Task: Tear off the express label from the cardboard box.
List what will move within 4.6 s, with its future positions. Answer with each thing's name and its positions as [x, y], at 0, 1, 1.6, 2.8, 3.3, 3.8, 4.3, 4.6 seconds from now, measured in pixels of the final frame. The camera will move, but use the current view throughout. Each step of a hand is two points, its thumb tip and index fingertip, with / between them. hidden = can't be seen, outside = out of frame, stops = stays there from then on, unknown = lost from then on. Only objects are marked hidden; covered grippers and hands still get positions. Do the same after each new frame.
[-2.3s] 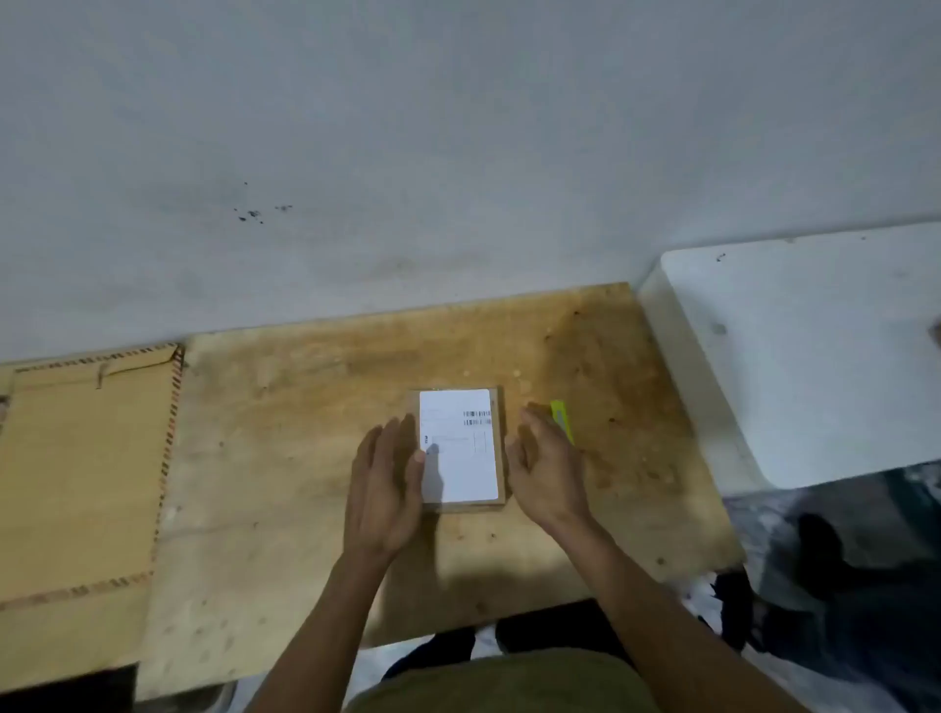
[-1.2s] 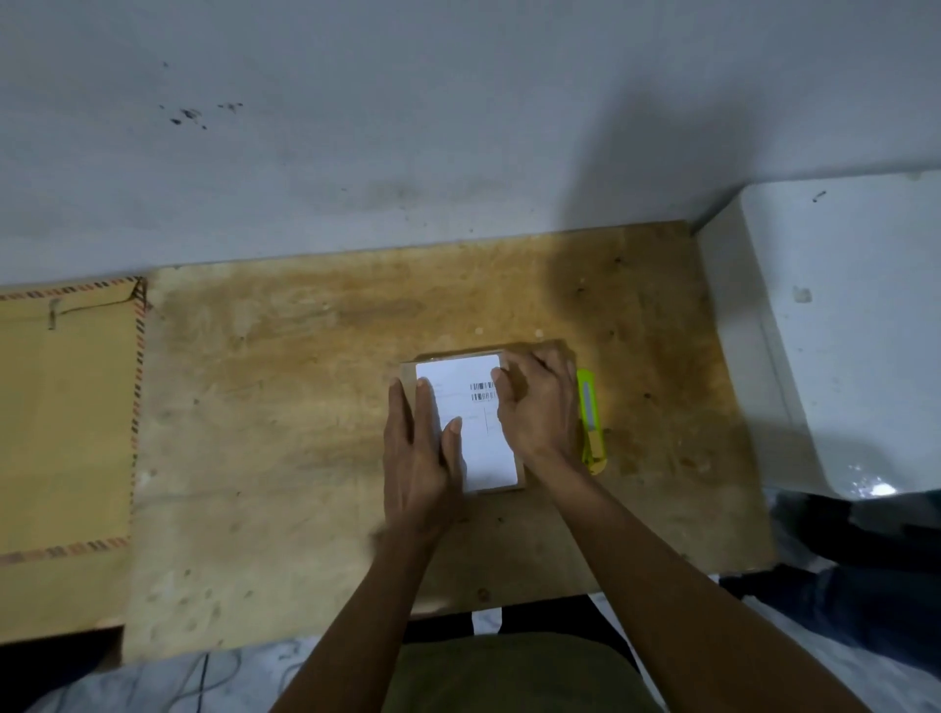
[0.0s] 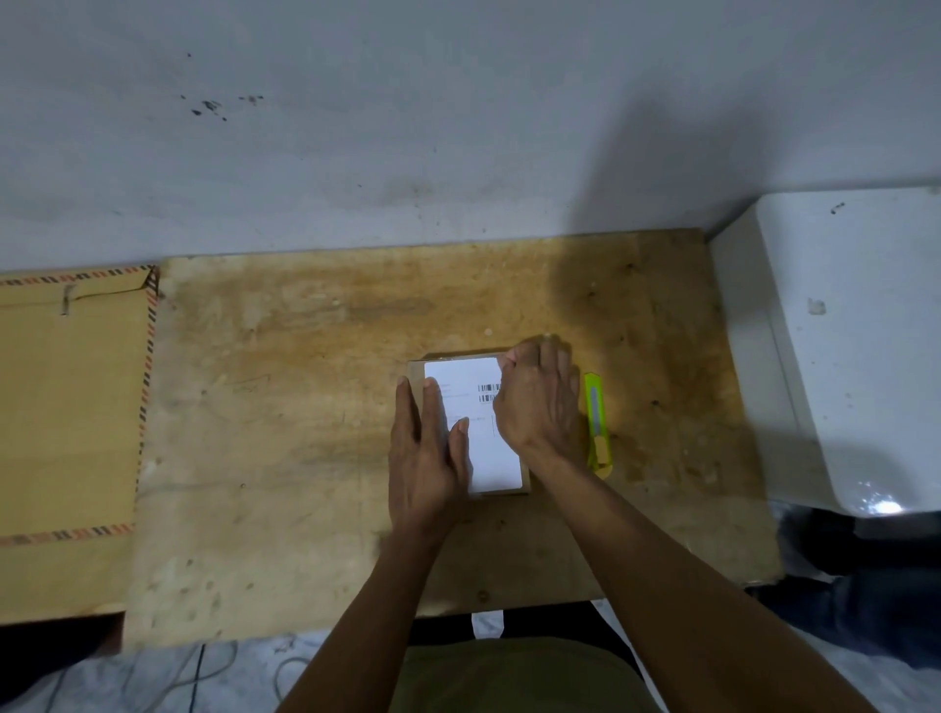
white paper shipping label: [473, 425] [475, 427] [480, 423] [515, 447] [533, 464] [522, 436] [513, 427] [500, 430]
left hand: [460, 425]/[425, 382] [459, 426]/[419, 384] [457, 425]/[417, 381] [438, 435]/[417, 389] [440, 435]/[417, 388] [444, 434]/[417, 389] stops
right hand: [509, 364]/[512, 360] [505, 374]/[501, 382] [515, 367]/[517, 381] [578, 441]/[574, 449] [599, 473]/[597, 474] [583, 421]/[579, 426] [566, 398]/[573, 385] [531, 454]/[517, 418]

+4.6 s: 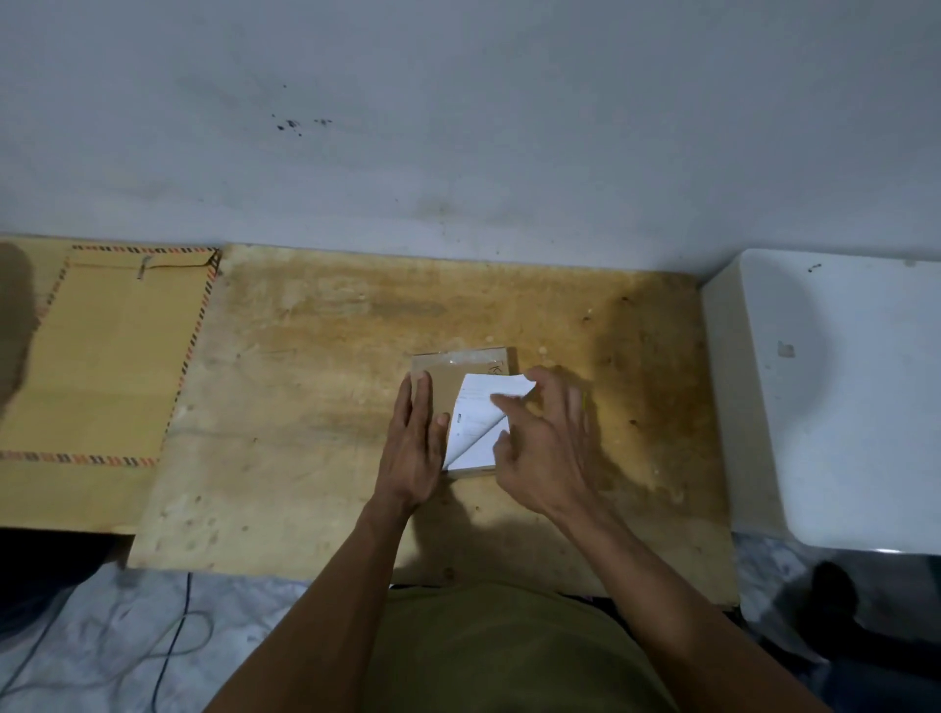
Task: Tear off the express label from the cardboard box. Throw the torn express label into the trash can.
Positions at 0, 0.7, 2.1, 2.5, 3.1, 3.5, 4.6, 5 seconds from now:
white paper shipping label: [482, 413] [498, 431] [569, 385] [548, 396] [579, 420] [591, 435] [432, 460] [471, 476]
left hand: [439, 415]/[420, 377] [438, 414]/[419, 373] [442, 414]/[427, 371] [455, 415]/[431, 377] [459, 404]/[441, 403] [455, 404]/[439, 397] [423, 419]/[431, 433] [476, 461]/[475, 448]
right hand: [506, 436]/[498, 404] [502, 452]/[509, 465] [596, 394]/[597, 413] [572, 410]/[574, 430] [603, 436]/[603, 457] [616, 454]/[616, 472] [462, 454]/[472, 438] [495, 462]/[505, 445]

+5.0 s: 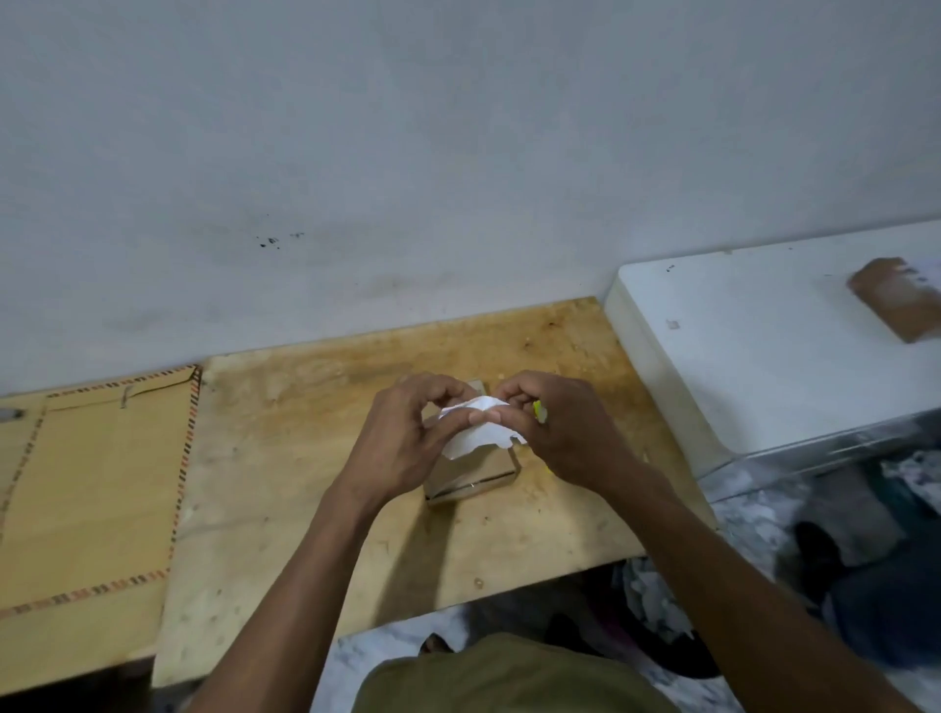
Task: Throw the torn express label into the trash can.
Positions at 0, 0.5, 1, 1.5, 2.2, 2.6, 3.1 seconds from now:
white paper shipping label: [479, 425] [537, 420] [648, 400] [549, 437] [556, 448] [556, 458] [664, 453]
torn white label scrap: hidden hidden [448, 420] [529, 459] [537, 465] [547, 467] [440, 424]
left hand: [481, 407]/[477, 405] [529, 410]/[525, 414] [431, 401]/[435, 395] [534, 432]/[536, 417] [532, 436]/[551, 446] [538, 434]/[558, 446] [435, 400]/[424, 388]
right hand: [493, 409]/[496, 399] [550, 404]/[553, 409] [673, 381]/[663, 390] [564, 424]/[548, 406] [575, 437]/[563, 427] [579, 441]/[579, 450] [702, 450]/[704, 441]

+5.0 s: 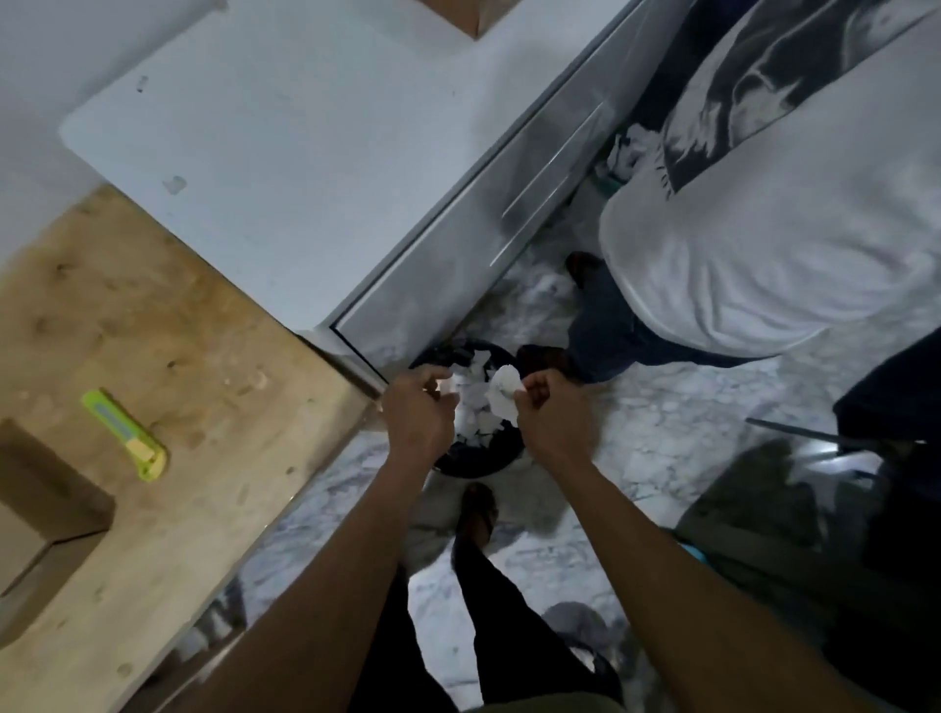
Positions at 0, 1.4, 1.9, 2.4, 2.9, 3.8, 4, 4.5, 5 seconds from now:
white paper shipping label: [503, 394] [488, 398] [488, 398] [484, 398] [475, 405] stops
torn white label scrap: [445, 385] [469, 376] [471, 372] [472, 362] [438, 388] [470, 370] [496, 362] hidden hidden
left hand: [453, 391]/[448, 376] [470, 388]/[464, 352] [484, 383]/[467, 365] [476, 374]/[469, 374] [467, 394]/[442, 337] [472, 367]/[475, 332] [499, 361]/[483, 326] [453, 357]/[469, 334] [417, 367]/[413, 345]
right hand: [522, 389]/[527, 385] [521, 401]/[522, 397] [526, 395]/[524, 391] [526, 393]/[527, 385] [527, 386]/[522, 381] [554, 376]/[547, 368] [559, 362]/[554, 356] [548, 355]/[545, 351] [518, 352]/[515, 347]

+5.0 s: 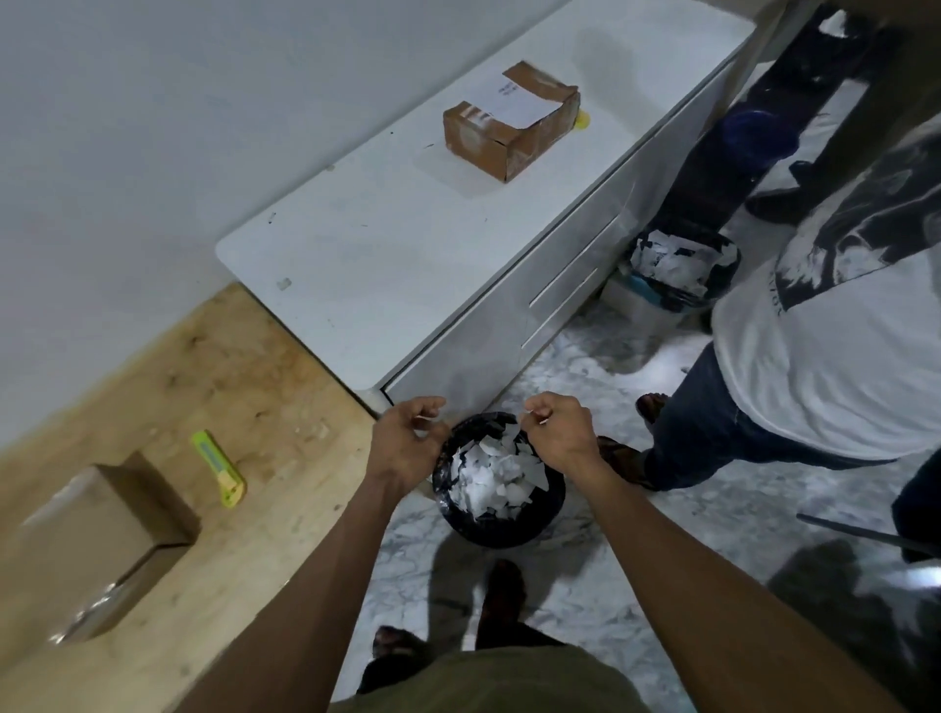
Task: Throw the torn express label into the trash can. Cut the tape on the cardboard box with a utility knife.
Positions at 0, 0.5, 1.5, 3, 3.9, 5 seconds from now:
yellow-green utility knife: [219, 468] [219, 468] [208, 462] [115, 456] [56, 488] [75, 471]
left hand: [443, 421]/[441, 404] [238, 540]/[239, 525] [37, 575]/[5, 578] [37, 546]/[38, 550] [44, 554]/[37, 551] [47, 553]/[36, 551]
right hand: [528, 415]/[526, 412] [326, 485]/[332, 473] [189, 481]/[193, 470] [76, 472]/[80, 455] [8, 494]/[16, 484] [31, 478]/[43, 466]

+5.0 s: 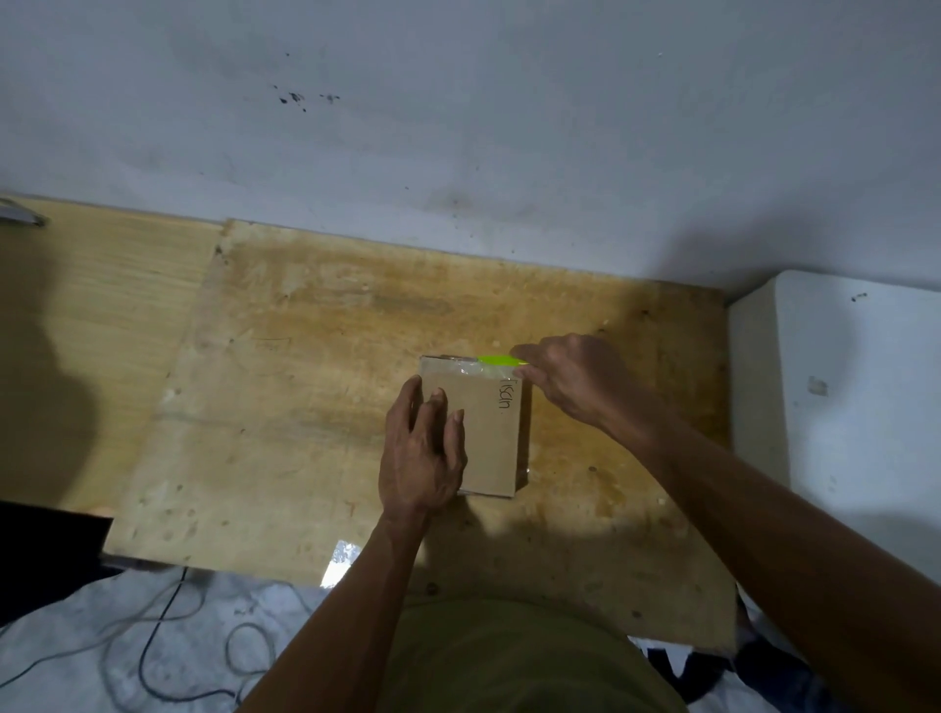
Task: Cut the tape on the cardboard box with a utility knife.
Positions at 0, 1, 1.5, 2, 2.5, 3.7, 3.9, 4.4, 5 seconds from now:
small flat cardboard box: [469, 426] [469, 426] [466, 425] [464, 418] [460, 406] stops
yellow-green utility knife: [510, 362] [570, 396] [540, 478] [561, 435] [554, 389] [550, 413] [546, 412] [544, 412] [539, 434]
left hand: [454, 416]/[440, 395] [456, 413]/[441, 405] [463, 413]/[465, 359] [451, 415]/[414, 378] [463, 428]/[434, 363] [497, 432]/[472, 368] stops
right hand: [513, 365]/[514, 351] [568, 410]/[565, 415] [523, 479]/[518, 481] [541, 436]/[535, 442] [541, 392]/[540, 404] [550, 417]/[546, 408] [545, 418]/[541, 411] [544, 420]/[541, 414] [538, 439]/[538, 439]

